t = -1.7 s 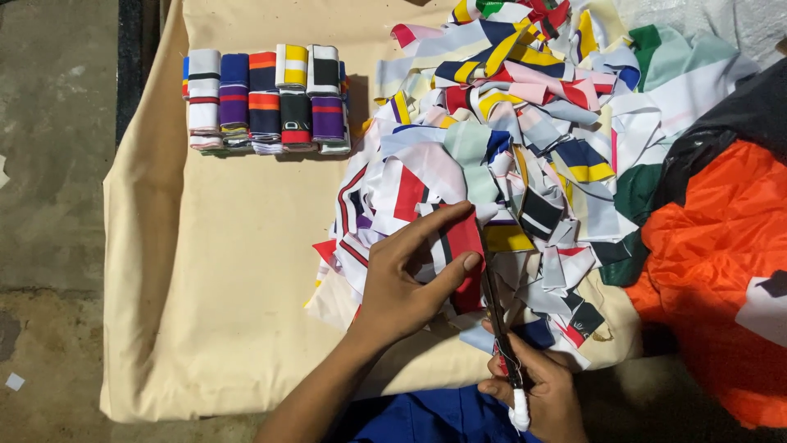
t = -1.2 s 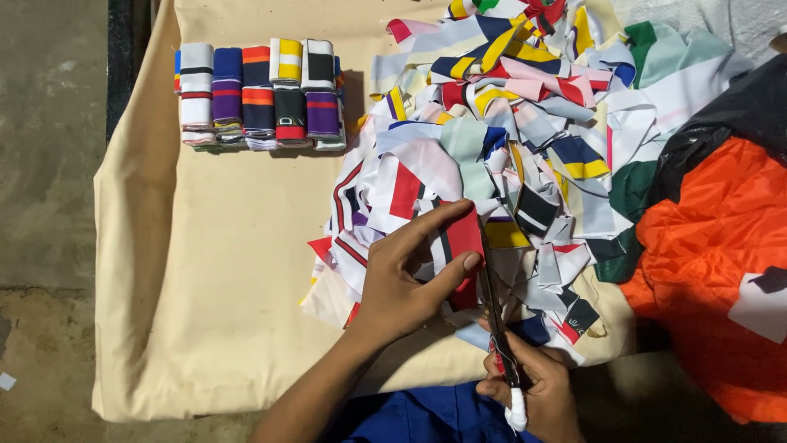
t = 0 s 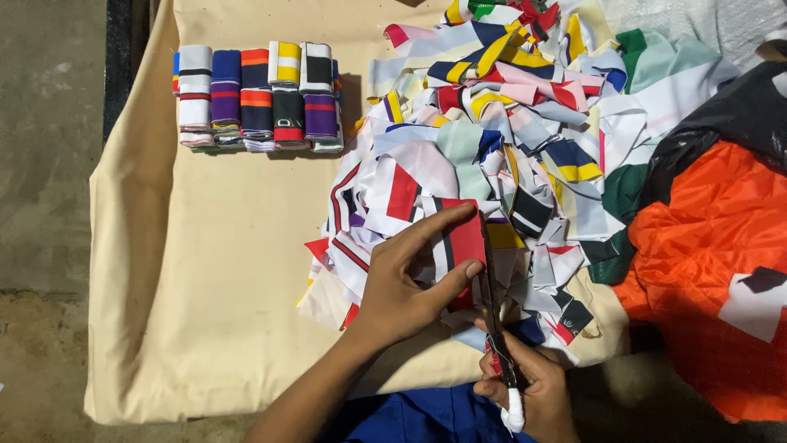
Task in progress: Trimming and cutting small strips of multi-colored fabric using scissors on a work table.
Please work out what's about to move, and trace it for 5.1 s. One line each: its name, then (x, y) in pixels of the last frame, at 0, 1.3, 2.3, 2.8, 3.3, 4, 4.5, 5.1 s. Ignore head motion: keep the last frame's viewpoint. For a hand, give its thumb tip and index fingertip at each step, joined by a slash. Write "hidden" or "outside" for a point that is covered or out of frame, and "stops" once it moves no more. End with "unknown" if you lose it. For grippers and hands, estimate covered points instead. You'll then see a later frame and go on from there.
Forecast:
large scissors with red and white wrapped handles: (496, 330) (495, 326) (524, 276) (517, 272) (521, 283) stops
red, black and white striped fabric strip: (461, 250) (451, 237) (448, 219) (441, 236) (468, 222) (465, 232) (457, 244) (455, 240)
left hand: (477, 262)/(470, 210) (466, 250)/(458, 195) (445, 241)/(441, 181) (422, 217)/(436, 198) (473, 232)/(466, 171) (457, 245)/(456, 168) (467, 221)/(470, 198) (452, 199)/(464, 180)
right hand: (475, 384)/(479, 321) (481, 395)/(483, 324) (529, 316)/(538, 250) (517, 317)/(526, 238) (519, 241)/(510, 219) (481, 272)/(483, 257) (465, 261)/(477, 263) (469, 263)/(478, 258)

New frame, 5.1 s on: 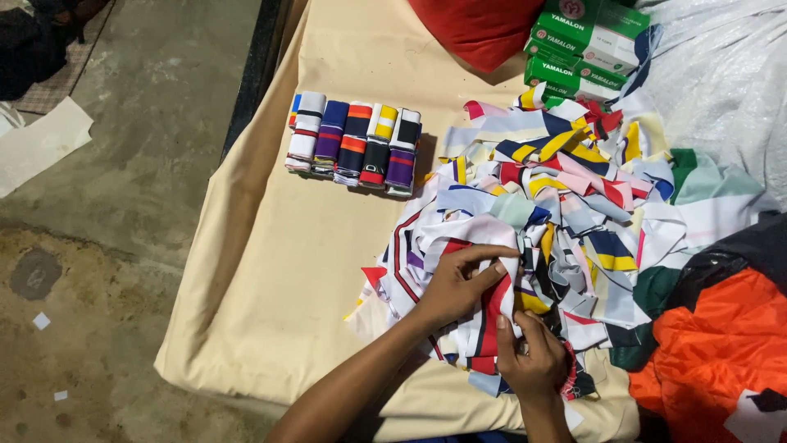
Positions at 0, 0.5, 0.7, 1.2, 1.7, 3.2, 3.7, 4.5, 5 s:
large scissors with red and white wrapped handles: (559, 340) (559, 340) (559, 340) (559, 340) (559, 340) (559, 340) (561, 349) (586, 403) (590, 438)
red, black and white striped fabric strip: (496, 299) (516, 339) (528, 328) (520, 319) (512, 301) (490, 298) (497, 300) (520, 300) (509, 291)
left hand: (502, 265)/(515, 251) (516, 285)/(540, 286) (546, 285)/(564, 251) (495, 318)/(534, 287) (505, 288)/(515, 277) (496, 289)/(504, 260) (508, 303)/(520, 282) (530, 301)/(545, 275) (513, 297)/(525, 285)
right hand: (504, 321)/(512, 319) (527, 361)/(525, 347) (536, 373)/(538, 345) (543, 338)/(540, 314) (541, 321)/(549, 294) (535, 369)/(565, 330) (558, 378)/(568, 328) outside/(594, 399) outside/(564, 419)

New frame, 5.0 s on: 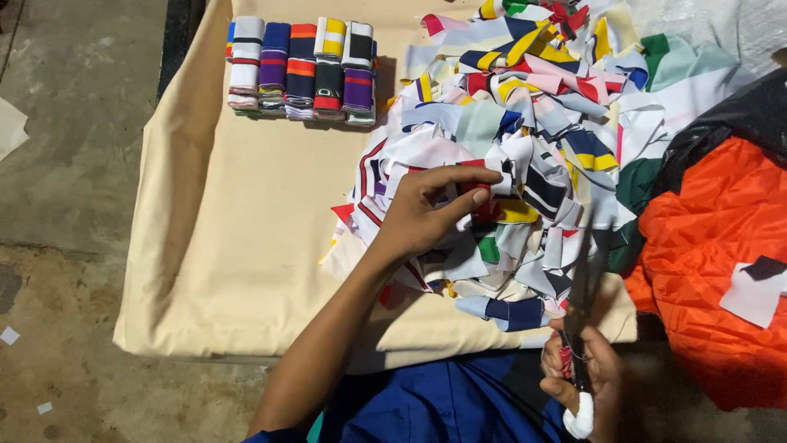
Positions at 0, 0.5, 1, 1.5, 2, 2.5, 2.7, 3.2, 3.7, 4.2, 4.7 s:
large scissors with red and white wrapped handles: (575, 320) (515, 303) (517, 306) (508, 289) stops
left hand: (484, 193)/(496, 178) (483, 197)/(487, 164) (484, 204)/(490, 172) (487, 207)/(494, 170) (486, 208)/(494, 170) (487, 210)/(494, 174) (488, 210)/(495, 174) (488, 211)/(496, 172) (490, 213)/(497, 173) stops
right hand: (540, 381)/(551, 326) (506, 363)/(503, 307) (510, 370)/(508, 309) (494, 347)/(503, 296) (496, 348)/(500, 297) (493, 342)/(497, 296) stops

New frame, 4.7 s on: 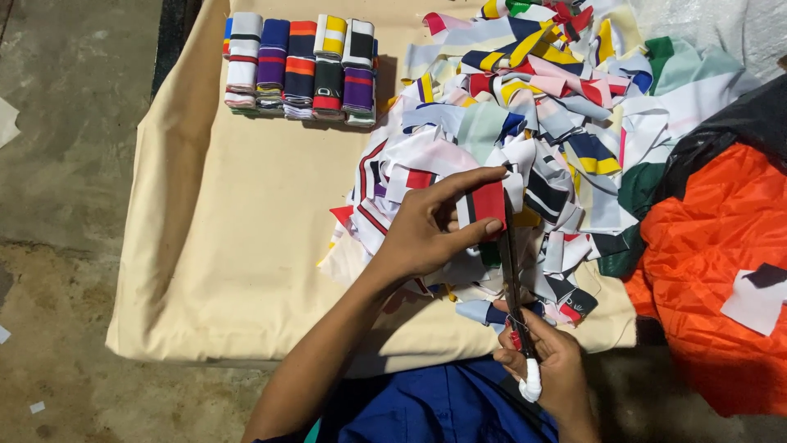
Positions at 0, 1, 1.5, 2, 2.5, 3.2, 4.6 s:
left hand: (499, 224)/(502, 175) (502, 231)/(505, 177) (501, 234)/(506, 176) (502, 239)/(507, 177) (507, 242)/(514, 179) (503, 242)/(511, 177) (489, 206)/(493, 157)

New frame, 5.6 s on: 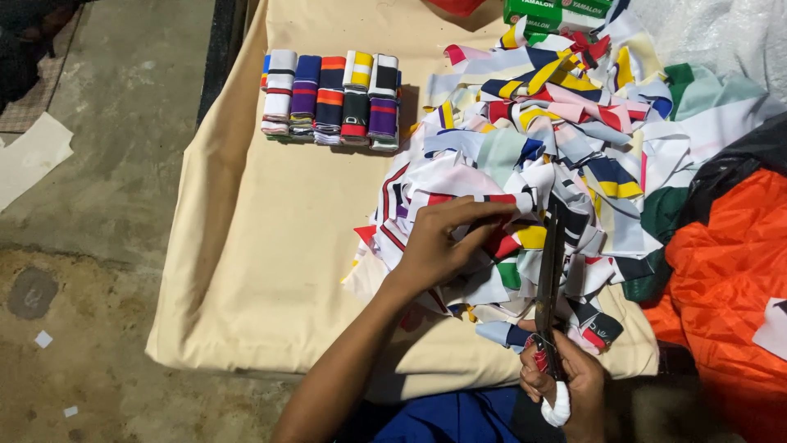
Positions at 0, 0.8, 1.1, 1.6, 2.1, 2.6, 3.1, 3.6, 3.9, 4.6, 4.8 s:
red, black and white striped fabric strip: (499, 229) (492, 225) (506, 222) (507, 220) (499, 211) (503, 210) (504, 216) (509, 209) (520, 209) stops
left hand: (496, 223)/(512, 206) (494, 215)/(502, 200) (517, 203)/(531, 191) (520, 211)/(528, 192) (503, 205)/(513, 179) (513, 214)/(513, 173) (507, 208)/(518, 185) (511, 214)/(524, 181) (522, 220)/(537, 185) (521, 229)/(539, 191) (523, 226)/(539, 185)
right hand: (523, 369)/(522, 326) (527, 377)/(521, 327) (540, 389)/(528, 328) (532, 384)/(523, 322) (537, 394)/(525, 327) (535, 387)/(530, 326) (528, 391)/(519, 333) (524, 382)/(533, 329) (524, 377)/(532, 334) (521, 389)/(525, 333) (516, 383)/(519, 331)

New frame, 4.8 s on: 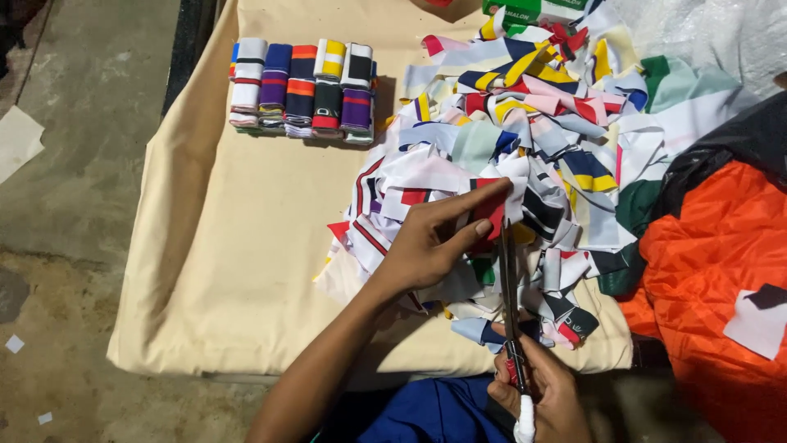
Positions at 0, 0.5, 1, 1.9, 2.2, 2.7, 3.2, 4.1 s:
large scissors with red and white wrapped handles: (512, 327) (508, 319) (509, 318) (506, 315) stops
left hand: (489, 224)/(504, 181) (491, 228)/(503, 182) (493, 228)/(504, 184) (491, 224)/(501, 182) (489, 227)/(499, 179) (491, 230)/(501, 181) (495, 234)/(508, 185) (497, 241)/(506, 186)
right hand: (487, 383)/(493, 329) (483, 376)/(486, 322) (483, 374)/(488, 323) (477, 366)/(485, 324) (476, 363)/(485, 322) (475, 359)/(491, 317) (479, 364)/(487, 319) (476, 361)/(483, 313)

